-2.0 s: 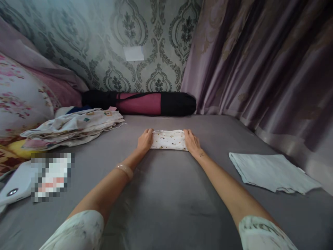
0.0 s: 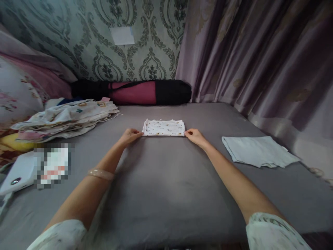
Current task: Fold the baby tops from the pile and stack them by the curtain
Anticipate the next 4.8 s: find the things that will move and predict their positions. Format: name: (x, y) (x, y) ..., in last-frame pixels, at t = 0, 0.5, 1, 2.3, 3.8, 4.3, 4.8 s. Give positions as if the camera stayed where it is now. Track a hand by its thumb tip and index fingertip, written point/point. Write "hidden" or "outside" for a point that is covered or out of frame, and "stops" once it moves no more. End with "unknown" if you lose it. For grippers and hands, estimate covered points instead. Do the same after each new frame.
left hand: (144, 133)/(142, 136) (144, 133)/(143, 137) (142, 133)/(142, 136) (159, 126)/(157, 122) (155, 125)/(151, 121) stops
right hand: (185, 133)/(185, 135) (183, 134)/(184, 137) (184, 133)/(185, 138) (165, 128)/(164, 122) (173, 126)/(175, 121) (174, 126)/(177, 121) (170, 124)/(173, 119)

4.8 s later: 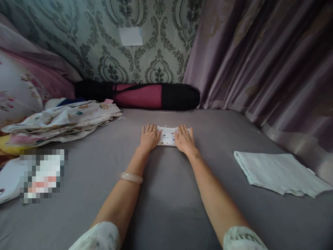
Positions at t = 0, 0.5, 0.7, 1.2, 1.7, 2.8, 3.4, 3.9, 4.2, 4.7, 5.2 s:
left hand: (161, 132)/(157, 127) (163, 135)/(161, 130) (164, 135)/(161, 130) (167, 138)/(168, 132) (161, 133)/(162, 129) (140, 128)/(143, 124) (139, 128)/(143, 124) (140, 127)/(144, 123) (155, 129)/(159, 124) (163, 135)/(163, 130) (163, 132)/(162, 127)
right hand: (176, 133)/(179, 127) (172, 136)/(174, 130) (172, 136)/(174, 130) (170, 138)/(170, 131) (167, 136)/(167, 129) (149, 133)/(153, 127) (146, 133)/(150, 125) (145, 136)/(147, 127) (159, 132)/(160, 126) (165, 136)/(165, 130) (170, 133)/(171, 128)

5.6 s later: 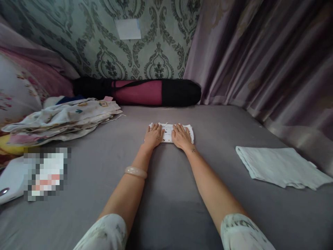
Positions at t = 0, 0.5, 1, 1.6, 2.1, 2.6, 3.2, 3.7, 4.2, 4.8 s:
white baby top with small colorful prints: (169, 133) (169, 133) (170, 133) (170, 134) (169, 134) (170, 132) (171, 129) (170, 146) stops
left hand: (163, 131)/(162, 126) (162, 128)/(161, 124) (161, 130)/(159, 125) (156, 127)/(158, 128) (155, 128)/(155, 125) (155, 125)/(155, 120) unknown
right hand: (173, 131)/(174, 126) (178, 128)/(179, 122) (181, 130)/(182, 125) (187, 129)/(181, 127) (183, 129)/(186, 127) (188, 128)/(186, 126) (196, 129)/(189, 128) (197, 152)/(187, 151) (188, 149)/(179, 145) (170, 145)/(169, 136)

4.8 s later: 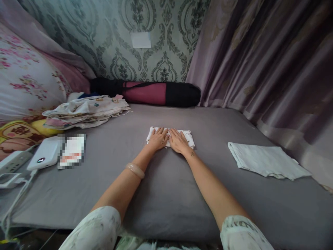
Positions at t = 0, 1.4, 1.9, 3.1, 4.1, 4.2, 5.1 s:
left hand: (168, 136)/(167, 130) (161, 134)/(159, 129) (166, 135)/(165, 128) (167, 137)/(168, 131) (145, 130)/(147, 127) (143, 129)/(146, 127) (143, 125)/(145, 126)
right hand: (170, 137)/(169, 130) (181, 136)/(183, 130) (176, 136)/(178, 129) (172, 137)/(173, 130) (159, 132)/(163, 126) (157, 131)/(160, 126) (147, 135)/(150, 127)

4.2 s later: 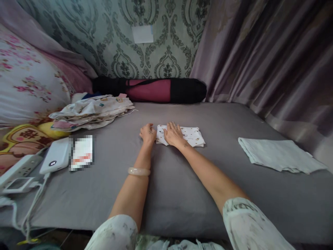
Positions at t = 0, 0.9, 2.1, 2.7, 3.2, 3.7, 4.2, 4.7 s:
white baby top with small colorful prints: (181, 136) (178, 136) (182, 136) (181, 136) (182, 136) (184, 137) (183, 137) (195, 140)
left hand: (151, 128)/(154, 125) (151, 124)/(152, 125) (167, 131)/(169, 128) (171, 133)/(173, 129) (172, 133)/(170, 128) (165, 131)/(164, 127) (164, 132)/(158, 132) unknown
right hand: (165, 130)/(168, 124) (155, 134)/(157, 126) (173, 132)/(174, 126) (180, 133)/(182, 127) (188, 133)/(191, 127) (202, 129)/(200, 133) (197, 136)/(199, 137) (205, 134)/(205, 136)

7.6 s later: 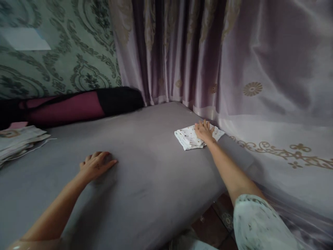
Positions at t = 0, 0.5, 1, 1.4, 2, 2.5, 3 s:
cream baby top with cartoon prints: (13, 139) (13, 139) (13, 139) (13, 139) (13, 139) outside outside
right hand: (196, 124)/(198, 122) (183, 129)/(185, 127) (176, 136)/(178, 129) (167, 137)/(168, 130) (130, 168)/(131, 156) stops

